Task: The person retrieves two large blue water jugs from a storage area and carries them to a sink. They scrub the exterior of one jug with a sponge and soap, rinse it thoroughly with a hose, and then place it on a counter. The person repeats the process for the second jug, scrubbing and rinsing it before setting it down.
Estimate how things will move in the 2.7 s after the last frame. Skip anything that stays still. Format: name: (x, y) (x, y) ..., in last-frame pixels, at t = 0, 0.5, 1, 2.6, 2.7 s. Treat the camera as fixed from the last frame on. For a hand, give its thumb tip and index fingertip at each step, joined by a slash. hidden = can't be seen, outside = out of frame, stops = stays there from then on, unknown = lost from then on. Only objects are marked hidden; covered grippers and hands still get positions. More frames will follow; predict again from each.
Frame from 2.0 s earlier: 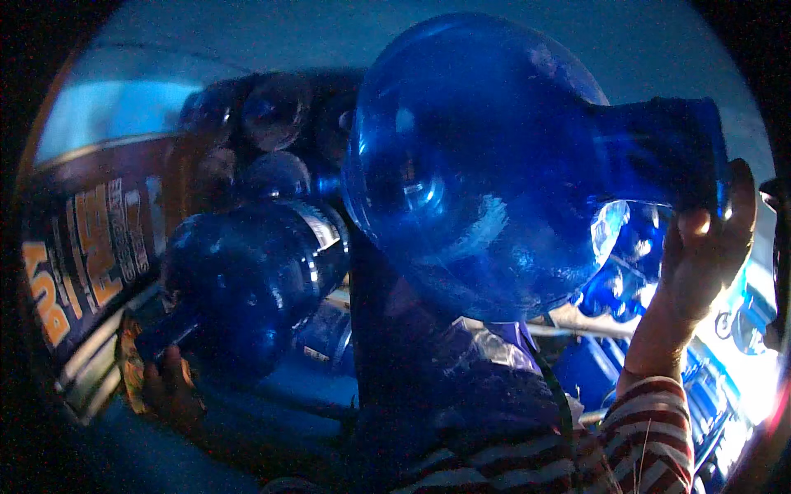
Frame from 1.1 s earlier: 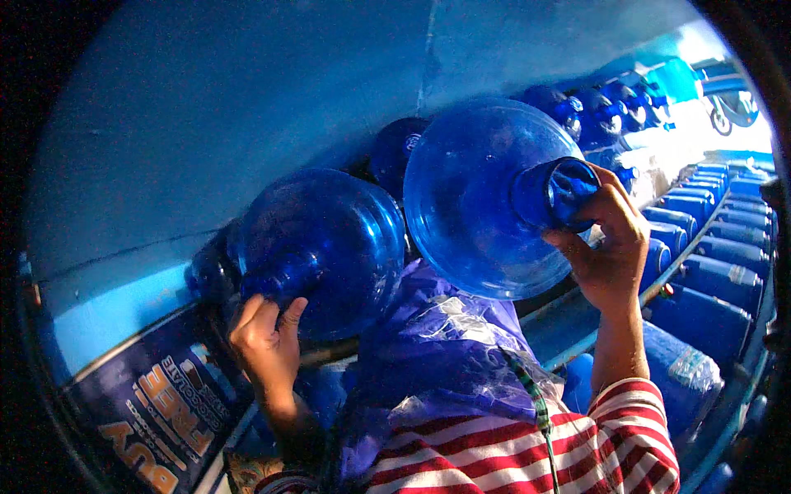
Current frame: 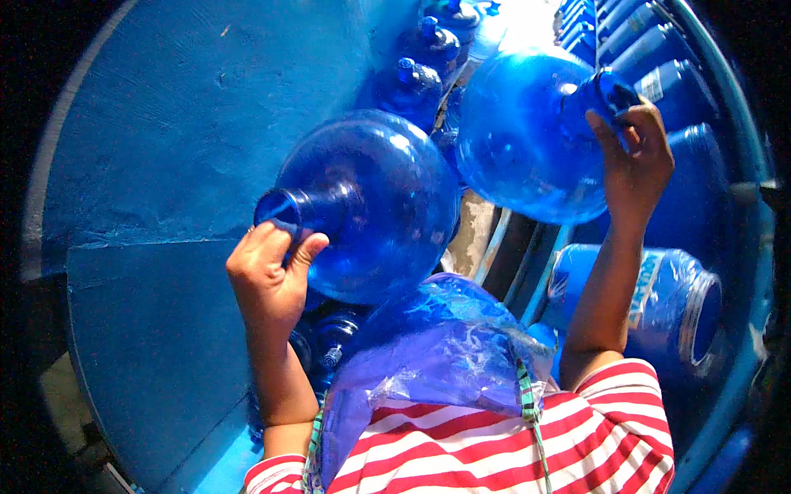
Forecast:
large blue water jug: (538, 136) (541, 139) (525, 34) outside outside
large blue water jug: (365, 207) (362, 197) (392, 86) (303, 116) (305, 118)
left hand: (327, 237)/(304, 242) (329, 211)/(302, 219) (328, 71)/(290, 96) (160, 60)/(139, 86) (157, 64)/(136, 90)
right hand: (585, 112)/(616, 117) (603, 73)/(625, 82) (548, 11)/(567, 8) outside outside

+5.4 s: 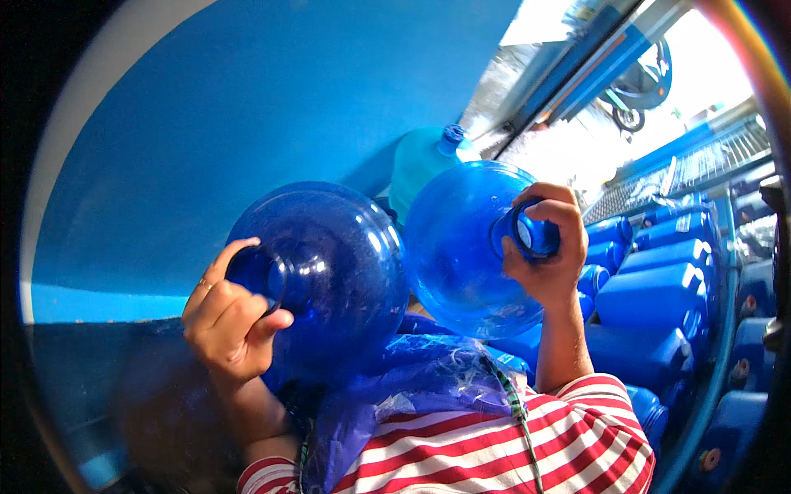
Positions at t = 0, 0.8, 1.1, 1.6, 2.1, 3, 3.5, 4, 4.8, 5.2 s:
large blue water jug: (480, 247) (645, 203) (644, 194) (640, 186) (646, 149) (611, 99) (590, 76) (554, 54) (500, 6) (480, 4)
large blue water jug: (319, 278) (592, 177) (598, 174) (614, 150) (622, 100) (591, 55) (561, 38) (522, 17) outside outside
glass door with CCTV warning sticker: hidden (463, 26) (463, 26) (463, 26) (463, 26) (470, 37) (428, 22) (399, 29) (365, 16) (371, 14)
left hand: (310, 316)/(266, 305) (590, 139)/(576, 132) (595, 136)/(583, 132) (614, 134)/(604, 128) (617, 78)/(607, 72) (595, 58)/(590, 53) (558, 30)/(553, 25) (517, 8)/(511, 5) outside outside
right hand: (509, 238)/(532, 209) (652, 205)/(667, 197) (651, 197)/(663, 191) (656, 181)/(665, 177) (647, 152)/(654, 144) (624, 102)/(628, 99) (595, 79)/(595, 73) (559, 58)/(558, 51) (497, 6)/(496, 2) (477, 4)/(475, 0)

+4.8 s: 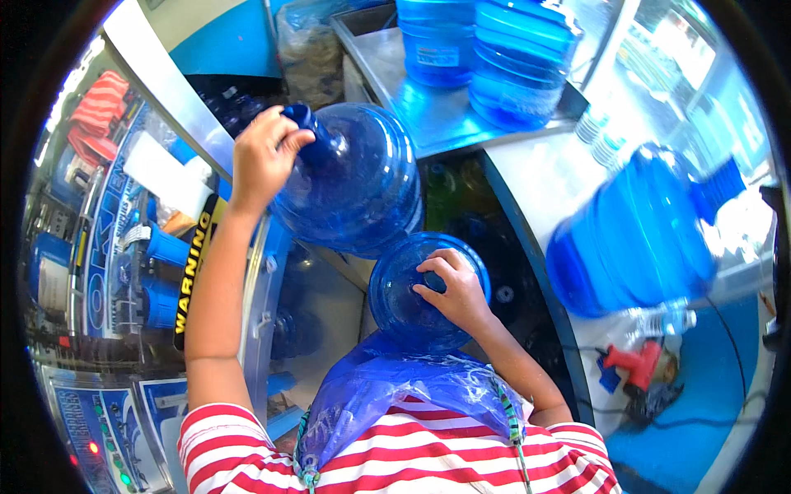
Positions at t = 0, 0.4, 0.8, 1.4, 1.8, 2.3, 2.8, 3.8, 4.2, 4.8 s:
large blue water jug: (426, 290) (400, 256) (380, 221) (348, 151) (309, 94) (299, 61) (307, 43) (383, 17) (401, 27) (421, 28)
large blue water jug: (350, 180) (350, 132) (312, 110) (248, 133) (234, 148) (235, 97) (246, 49) (266, 43) (255, 77) (263, 114)
glass door with CCTV warning sticker: (216, 278) (200, 316) (209, 341) hidden hidden hidden hidden hidden hidden hidden
left hand: (314, 134)/(290, 133) (304, 144)/(286, 143) (292, 88)/(279, 90) (221, 119)/(211, 130) (205, 142)/(201, 149) (207, 84)/(201, 91) (233, 53)/(228, 56) (247, 48)/(244, 50) (255, 93)/(251, 95) (264, 130)/(263, 134)
right hand: (419, 288)/(422, 269) (385, 253)/(382, 238) (350, 213)/(344, 198) (319, 117)/(318, 106) (298, 68)/(298, 59) (288, 39)/(289, 31) (299, 15)/(301, 8) outside outside (403, 6)/(406, 0)

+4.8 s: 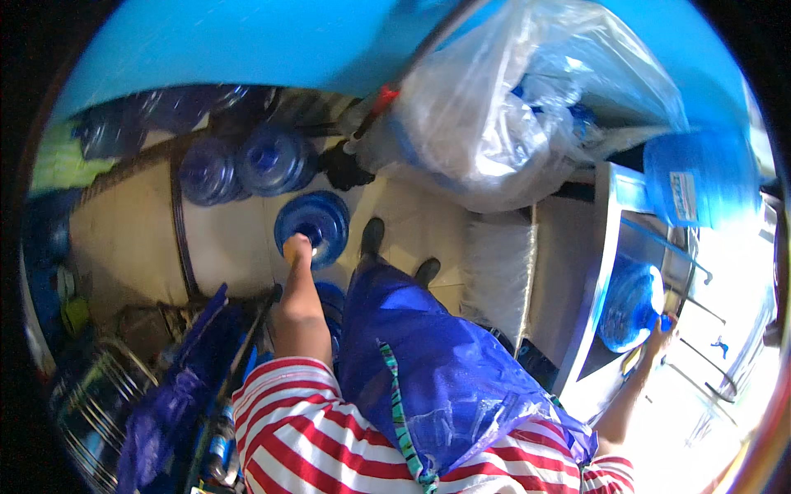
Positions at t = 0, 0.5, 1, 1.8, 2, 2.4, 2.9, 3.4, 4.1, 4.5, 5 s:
large blue water jug: (633, 306) (618, 288) (616, 304) (600, 318) (600, 321) (602, 320) (613, 321) (613, 321) (610, 317) (619, 311) (625, 300)
large blue water jug: (311, 228) (342, 235) hidden hidden hidden hidden hidden hidden hidden hidden hidden
blue plastic neck seal: hidden hidden (647, 343) (624, 361) (629, 348) (640, 242) (573, 87) hidden hidden hidden hidden
left hand: (305, 238)/(302, 241) (451, 215)/(453, 208) (645, 340)/(654, 333) (628, 353)/(628, 351) (636, 344)/(636, 340) (631, 244)/(629, 235) (570, 90)/(556, 85) (665, 182)/(669, 184) (624, 381)/(646, 388) (647, 357)/(650, 358) (663, 333)/(665, 333)
right hand: (658, 320)/(669, 316) (649, 312)/(666, 306) (632, 343)/(656, 346) (626, 371)/(624, 374) (623, 371)/(619, 372) (624, 383)/(628, 386) (641, 323)/(649, 322) (650, 348)/(657, 347) (627, 383)/(629, 373) (632, 359)/(634, 353) (651, 331)/(650, 343)

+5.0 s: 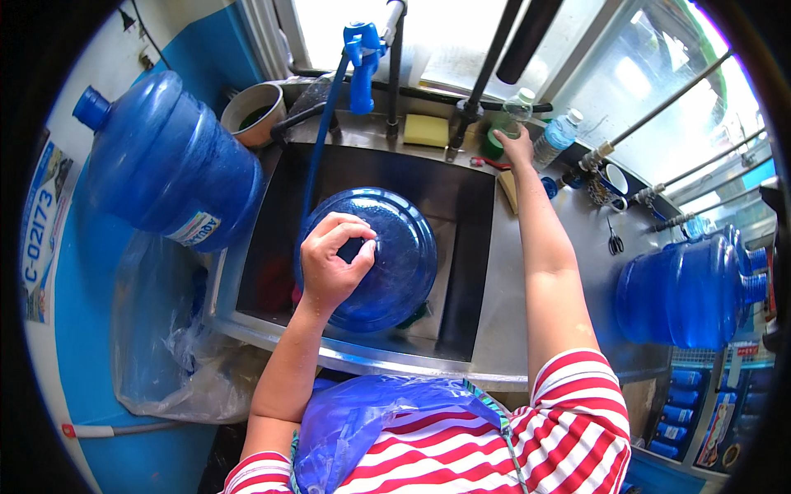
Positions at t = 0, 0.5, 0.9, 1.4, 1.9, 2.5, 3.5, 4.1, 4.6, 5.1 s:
large blue water jug: (368, 259) (365, 239) (368, 237) (373, 237) (383, 235) (384, 235) (382, 239) (372, 226) (369, 229) (392, 240)
bottle of green dish soap: (507, 126) (442, 162) (421, 196) (444, 179) (458, 154) (462, 144) (503, 123) stops
yellow sponge: (508, 189) (508, 189) (508, 189) (508, 189) hidden hidden (393, 156) (369, 200) (386, 186) (437, 191)
left hand: (369, 242)/(371, 237) (354, 191)/(348, 163) (364, 165)/(346, 143) (372, 178)/(347, 142) (412, 193)/(372, 138) (406, 199)/(371, 141) (396, 195)/(393, 152) (387, 145)/(363, 131) (386, 164)/(383, 133) (426, 199)/(420, 164)
right hand: (492, 132)/(519, 124) (454, 169)/(419, 160) (448, 196)/(413, 183) (463, 195)/(460, 165) (484, 157)/(468, 142) (473, 165)/(486, 134) (401, 180)/(387, 161) (387, 202)/(386, 189) (379, 194)/(386, 185) (441, 192)/(453, 186)

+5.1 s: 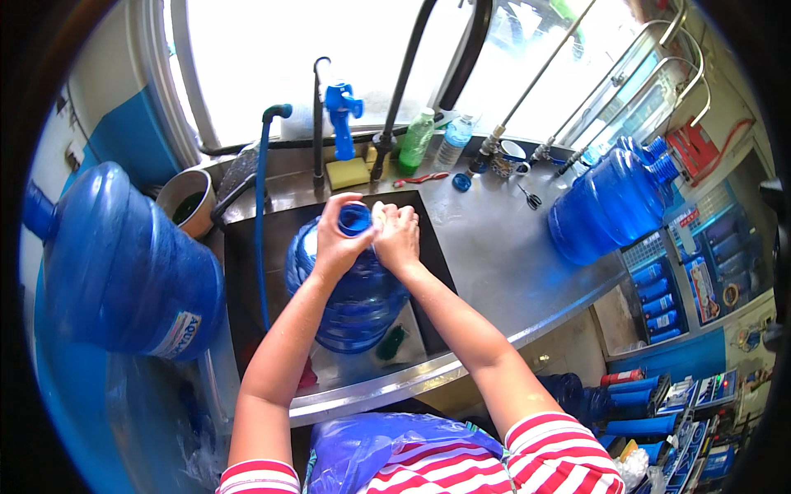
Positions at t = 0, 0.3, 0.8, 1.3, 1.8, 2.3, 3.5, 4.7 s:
large blue water jug: (350, 282) (338, 284) (326, 285) (323, 288) (351, 303) (338, 286) (327, 287) (307, 278)
yellow sponge: (381, 219) (376, 234) (351, 252) (339, 249) (372, 227) (351, 248) (343, 264) (306, 300)
left hand: (376, 228)/(360, 201) (369, 221)/(352, 197) (342, 206)/(314, 193) (337, 208)/(315, 196) (377, 303)/(386, 271) (337, 211)/(332, 206) (333, 212)/(302, 204) (264, 225)/(248, 232)
right hand: (378, 220)/(385, 211) (379, 216)/(382, 214) (350, 251)/(347, 241) (335, 259)/(339, 242) (369, 230)/(359, 225) (359, 226)/(355, 214) (340, 272)/(340, 254) (331, 260)/(332, 250)

